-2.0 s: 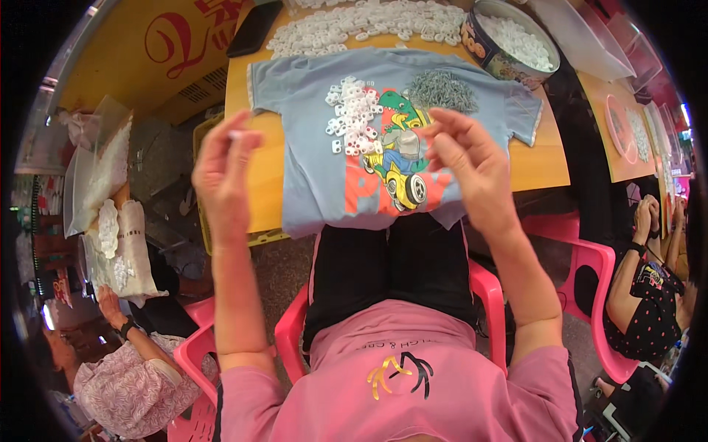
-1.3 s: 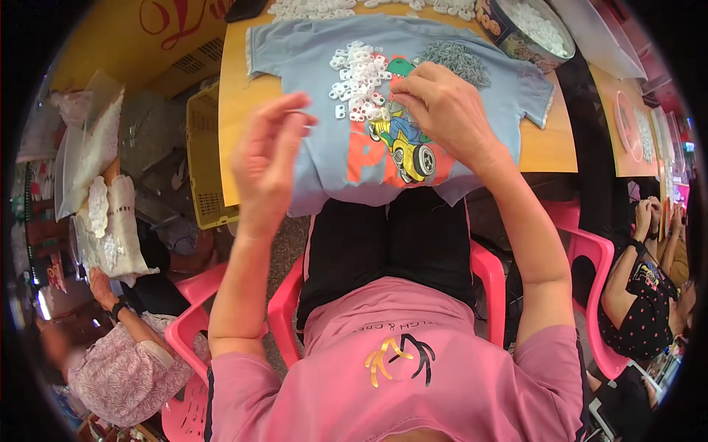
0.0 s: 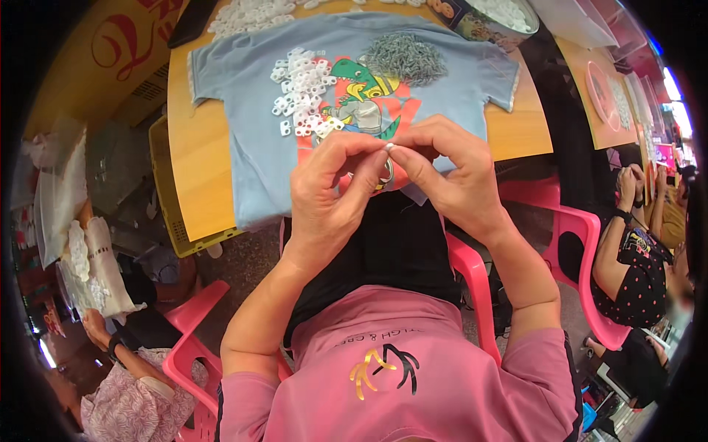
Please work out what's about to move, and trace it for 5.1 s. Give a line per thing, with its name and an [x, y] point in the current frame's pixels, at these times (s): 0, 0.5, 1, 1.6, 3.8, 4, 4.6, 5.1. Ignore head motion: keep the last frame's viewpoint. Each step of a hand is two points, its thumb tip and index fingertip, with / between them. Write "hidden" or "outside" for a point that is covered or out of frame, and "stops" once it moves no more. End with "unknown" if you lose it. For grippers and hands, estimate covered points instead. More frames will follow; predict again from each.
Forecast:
left hand: [379, 156]/[379, 147] [373, 145]/[375, 139] [369, 143]/[371, 136] unknown
right hand: [400, 155]/[400, 146] [436, 97]/[431, 88] [421, 96]/[422, 88] [431, 99]/[423, 87] [424, 89]/[425, 82] [415, 91]/[415, 84] [416, 88]/[417, 79] [413, 84]/[417, 79]

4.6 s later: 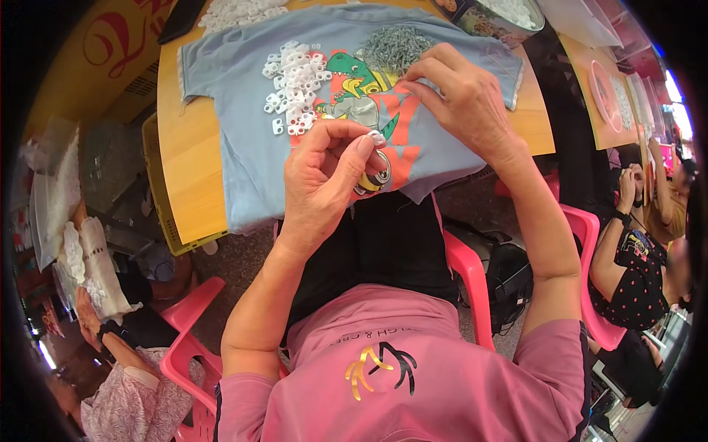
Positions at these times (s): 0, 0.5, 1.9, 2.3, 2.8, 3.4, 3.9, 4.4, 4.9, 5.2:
small white plastic insert with holes: [376, 137] [375, 137] [371, 129] [370, 126] [363, 123] [367, 123] [369, 124] [374, 136] [373, 143] [364, 130]
right hand: [414, 84]/[415, 75] [411, 79]/[416, 74] [387, 121]/[377, 117] [387, 121]/[380, 117] [376, 120]/[374, 118] [389, 118]/[385, 106] [392, 123]/[389, 111] [396, 136]/[400, 123] [386, 147]/[395, 142] [373, 131]/[383, 128]

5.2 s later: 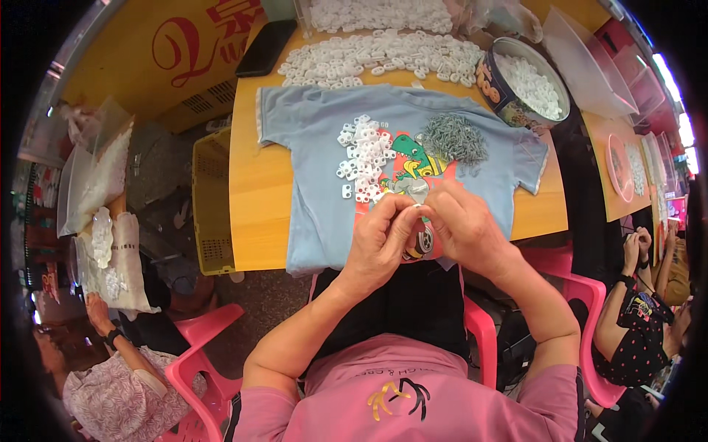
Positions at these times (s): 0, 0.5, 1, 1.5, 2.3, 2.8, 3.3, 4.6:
small white plastic insert with holes: [418, 207] [417, 204] [423, 205] [411, 199] [409, 197] [409, 197] [407, 196] [414, 195]
white oval plastic shell: hidden hidden [372, 60] [426, 157] [421, 196] [421, 195] [413, 196] [426, 184]
left hand: [418, 213]/[420, 217] [412, 208]/[418, 211] [417, 210]/[422, 213] [406, 202]/[412, 205] [404, 201]/[410, 201] [404, 202]/[411, 201] [404, 200]/[411, 202] [409, 198]/[414, 204]
right hand: [426, 209]/[434, 208] [367, 69]/[372, 66] [372, 67]/[371, 58] [439, 153]/[422, 143] [439, 193]/[425, 186] [433, 205]/[424, 186] [425, 199]/[415, 186] [439, 191]/[435, 176]

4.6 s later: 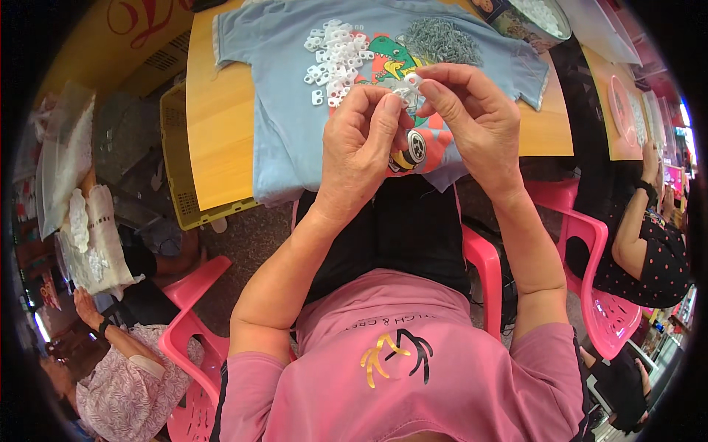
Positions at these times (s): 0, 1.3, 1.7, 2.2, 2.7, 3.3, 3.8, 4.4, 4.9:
white oval plastic shell: [413, 82] [415, 95] [394, 137] [322, 127] hidden hidden hidden hidden hidden
small white plastic insert with holes: hidden hidden hidden hidden hidden hidden [361, 103] [404, 93] [413, 112]
left hand: [394, 98]/[400, 106] [389, 97]/[403, 55] [400, 153]/[434, 126] [324, 132]/[345, 94] [157, 141]/[140, 136] [322, 111]/[320, 77] [364, 108]/[365, 88] [401, 102]/[387, 94] [408, 125]/[403, 112]
right hand: [430, 88]/[423, 73] [438, 96]/[435, 54] [421, 136]/[421, 74] [399, 135]/[397, 75] [411, 106]/[405, 93] [380, 95]/[382, 84] [383, 83]/[381, 71] [423, 97]/[411, 88] [426, 115]/[415, 109]

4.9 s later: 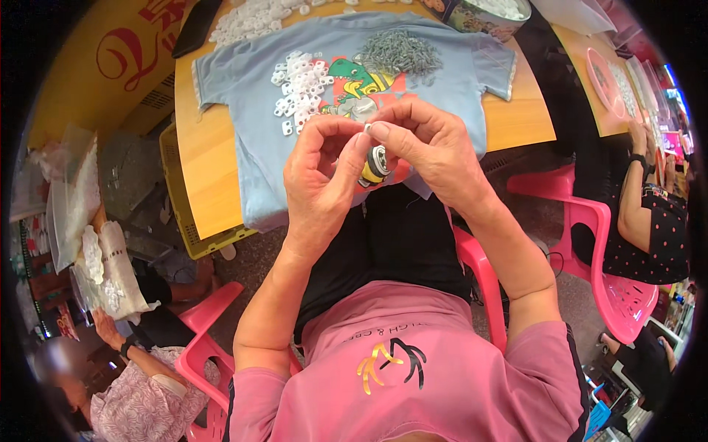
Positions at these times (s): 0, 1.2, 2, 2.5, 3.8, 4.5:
small white plastic insert with holes: [367, 128] [398, 140] [387, 134] stops
left hand: [364, 141]/[359, 131] [389, 142]/[388, 137] [376, 137]/[378, 137] [379, 133]/[377, 130] stops
right hand: [379, 129]/[371, 125] [409, 141]/[396, 114] [422, 86]/[421, 77] [399, 113]/[386, 109] [397, 121]/[397, 116] [396, 118]/[395, 117]

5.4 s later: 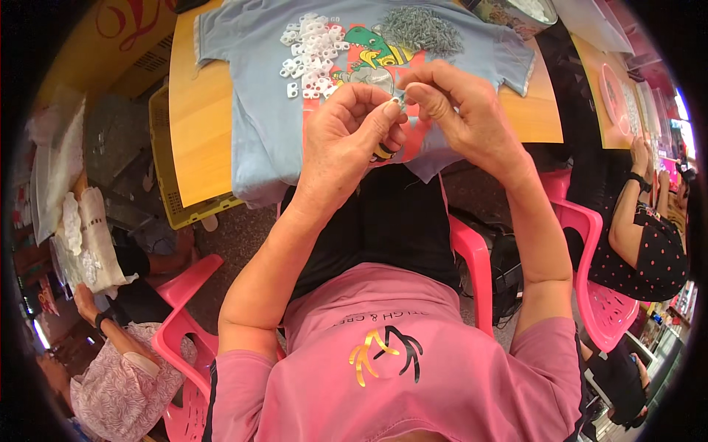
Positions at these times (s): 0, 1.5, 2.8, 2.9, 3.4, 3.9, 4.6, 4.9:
small white plastic insert with holes: [397, 102] [402, 117] [404, 107] [402, 104] [392, 99] [394, 102] stops
white oval plastic shell: hidden hidden outside outside [423, 77] [420, 86] [413, 89] [415, 92]
left hand: [395, 104]/[392, 102] [400, 119]/[398, 118] [398, 110]/[399, 106] [395, 107]/[396, 104] [385, 102]/[386, 96] [385, 104]/[387, 97] [394, 101]/[390, 101] [396, 102]/[392, 102]
right hand: [412, 91]/[412, 86] [410, 126]/[421, 117] outside [377, 6]/[386, 12] [435, 83]/[420, 64] [428, 101]/[411, 74] [421, 104]/[410, 75] [422, 107]/[410, 77]

